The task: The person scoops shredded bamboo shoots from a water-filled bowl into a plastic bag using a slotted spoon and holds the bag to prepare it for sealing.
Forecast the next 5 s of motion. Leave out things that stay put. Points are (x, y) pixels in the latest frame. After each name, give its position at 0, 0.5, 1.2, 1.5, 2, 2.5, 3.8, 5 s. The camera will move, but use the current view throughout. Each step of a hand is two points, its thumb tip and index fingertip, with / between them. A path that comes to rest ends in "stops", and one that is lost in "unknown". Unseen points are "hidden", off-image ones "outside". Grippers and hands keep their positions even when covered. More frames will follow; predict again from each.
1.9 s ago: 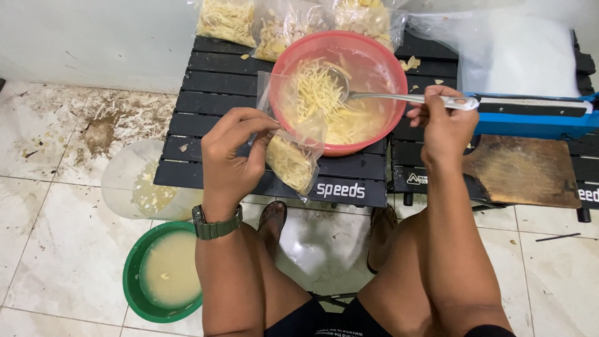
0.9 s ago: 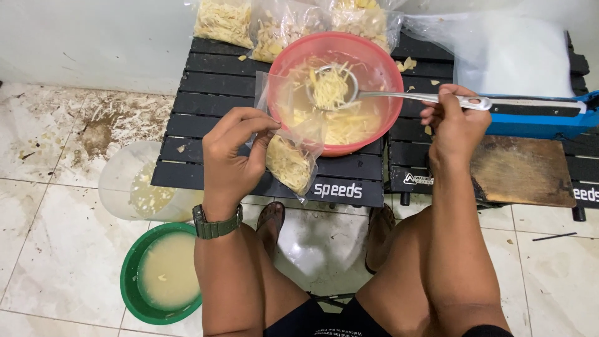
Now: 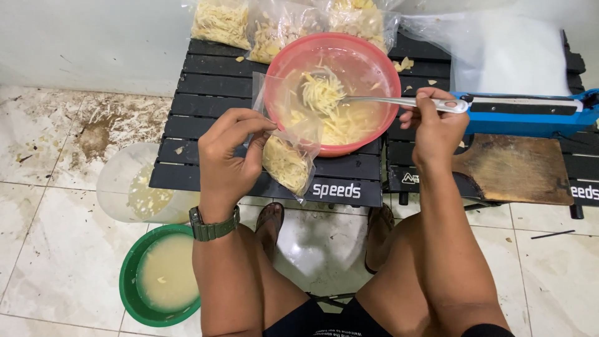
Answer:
metal strainer spoon: (373, 99) (368, 95) (388, 87) (390, 77) (390, 76) (394, 71) (404, 77) (409, 76)
clear plastic bag of bamboo shoots: (286, 146) (287, 147) (288, 146) (288, 146) (286, 146) (287, 147) (309, 156) (270, 150)
scoop of shredded bamboo shoots: (321, 93) (316, 88) (333, 76) (338, 55) (337, 57) (340, 47) (350, 59) (356, 61)
left hand: (264, 123)/(276, 127) (265, 123)/(277, 127) (261, 128)/(276, 126) (264, 127)/(275, 126) (263, 127)/(276, 125) (265, 127)/(275, 126) (326, 153)/(311, 143) (259, 130)/(285, 118)
right hand: (421, 96)/(422, 94) (427, 95)/(427, 91) (452, 93)/(450, 89) (455, 91)/(453, 87) (456, 89)/(456, 87) (462, 89)/(464, 84) (469, 90)/(469, 86) (475, 84)/(475, 84)

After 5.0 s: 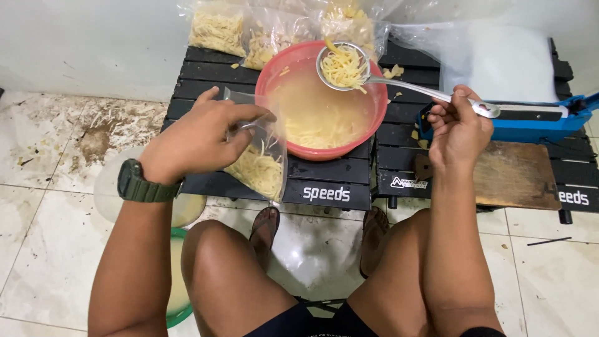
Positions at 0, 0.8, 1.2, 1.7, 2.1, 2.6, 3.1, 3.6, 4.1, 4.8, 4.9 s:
metal strainer spoon: (394, 82) (396, 81) (384, 86) (388, 83) (382, 81) (381, 85) stops
scoop of shredded bamboo shoots: (343, 67) (345, 63) (332, 66) (337, 66) (329, 64) (328, 69) (325, 71) stops
left hand: (245, 132)/(270, 121) (229, 125)/(241, 124) (226, 123)/(242, 122) (232, 127)/(246, 130) (236, 127)/(246, 128) (234, 121)/(251, 122) (245, 126)/(257, 129) stops
right hand: (456, 90)/(457, 90) (456, 92)/(458, 90) (444, 97)/(444, 93) (449, 95)/(450, 93) (447, 92)/(449, 90) (442, 94)/(446, 89) stops

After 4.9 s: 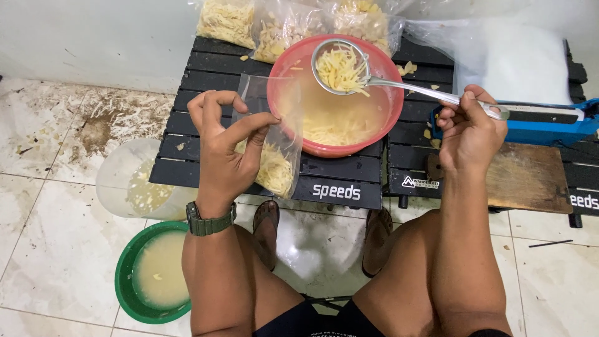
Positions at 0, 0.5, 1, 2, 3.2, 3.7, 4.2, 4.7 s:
metal strainer spoon: (396, 84) (400, 85) (400, 86) (397, 76) (317, 131) (315, 149) (318, 142) (331, 128)
clear plastic bag of bamboo shoots: (274, 145) (274, 146) (275, 146) (276, 146) (259, 152) stops
scoop of shredded bamboo shoots: (340, 69) (344, 71) (344, 75) (340, 54) hidden hidden hidden hidden
left hand: (264, 119)/(277, 121) (263, 119)/(278, 120) (260, 120)/(277, 121) (255, 120)/(278, 119) (238, 123)/(262, 118) (242, 119)/(241, 121) stops
right hand: (464, 95)/(467, 90) (463, 95)/(468, 90) (463, 94)/(467, 89) (465, 92)/(470, 91) (351, 147)/(350, 135) (372, 161)/(355, 169) (374, 170)/(369, 177) (403, 153)/(399, 151)

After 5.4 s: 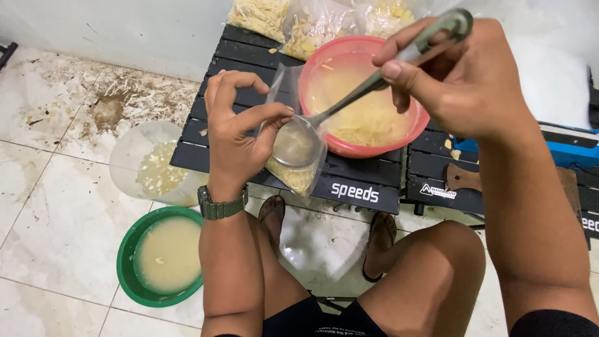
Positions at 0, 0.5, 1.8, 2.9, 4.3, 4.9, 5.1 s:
metal strainer spoon: (348, 99) hidden (332, 133) (408, 99) (480, 114) stops
clear plastic bag of bamboo shoots: (296, 142) (292, 140) (287, 141) (294, 134) (269, 127) (354, 116) (358, 110)
left hand: (286, 106)/(291, 113) (284, 106)/(287, 113) (279, 102)/(281, 109) (290, 105)/(290, 108) (255, 114)/(237, 95) (310, 137)/(307, 133) (313, 122)/(311, 141)

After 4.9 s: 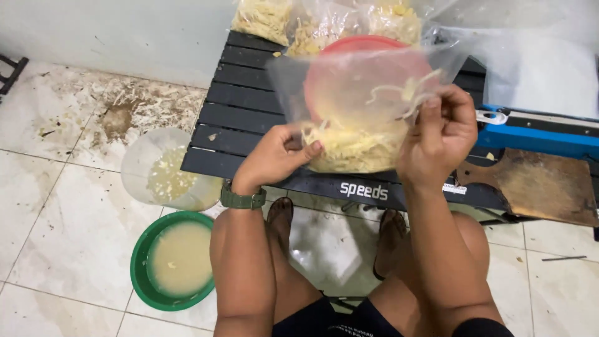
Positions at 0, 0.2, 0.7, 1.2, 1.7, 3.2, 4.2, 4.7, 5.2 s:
clear plastic bag of bamboo shoots: (360, 114) (364, 109) (377, 109) (388, 111) (390, 104) (355, 73) (365, 43) (355, 40) (364, 34)
left hand: (317, 138)/(314, 134) (319, 122)/(318, 141) (332, 120)/(340, 110) (370, 126)/(359, 113) (366, 136)/(355, 110) (342, 70)/(334, 54) (348, 10)/outside (349, 13)/outside (365, 8)/outside
right hand: (429, 95)/(431, 92) (429, 91)/(432, 88) (370, 134)/(376, 114) (404, 114)/(406, 109) (443, 100)/(438, 88) (446, 101)/(447, 95) (450, 102)/(448, 99) (448, 103)/(446, 100) (431, 106)/(429, 102)

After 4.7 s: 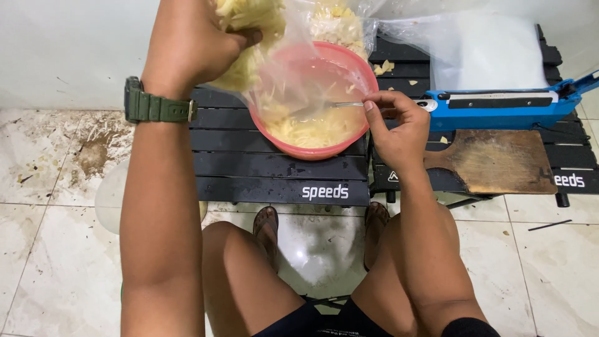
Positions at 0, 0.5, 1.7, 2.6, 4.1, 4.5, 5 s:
clear plastic bag of bamboo shoots: (270, 56) (277, 49) (268, 46) (262, 62) (300, 112) (315, 126) (311, 135)
left hand: (256, 33)/outside (269, 26)/(249, 3) unknown
right hand: (369, 102)/(367, 99) (352, 108)/(351, 104) (321, 29)/(328, 10) (284, 20)/(286, 22) (347, 74)/(345, 78) (359, 100)/(361, 98) (350, 104)/(350, 104)

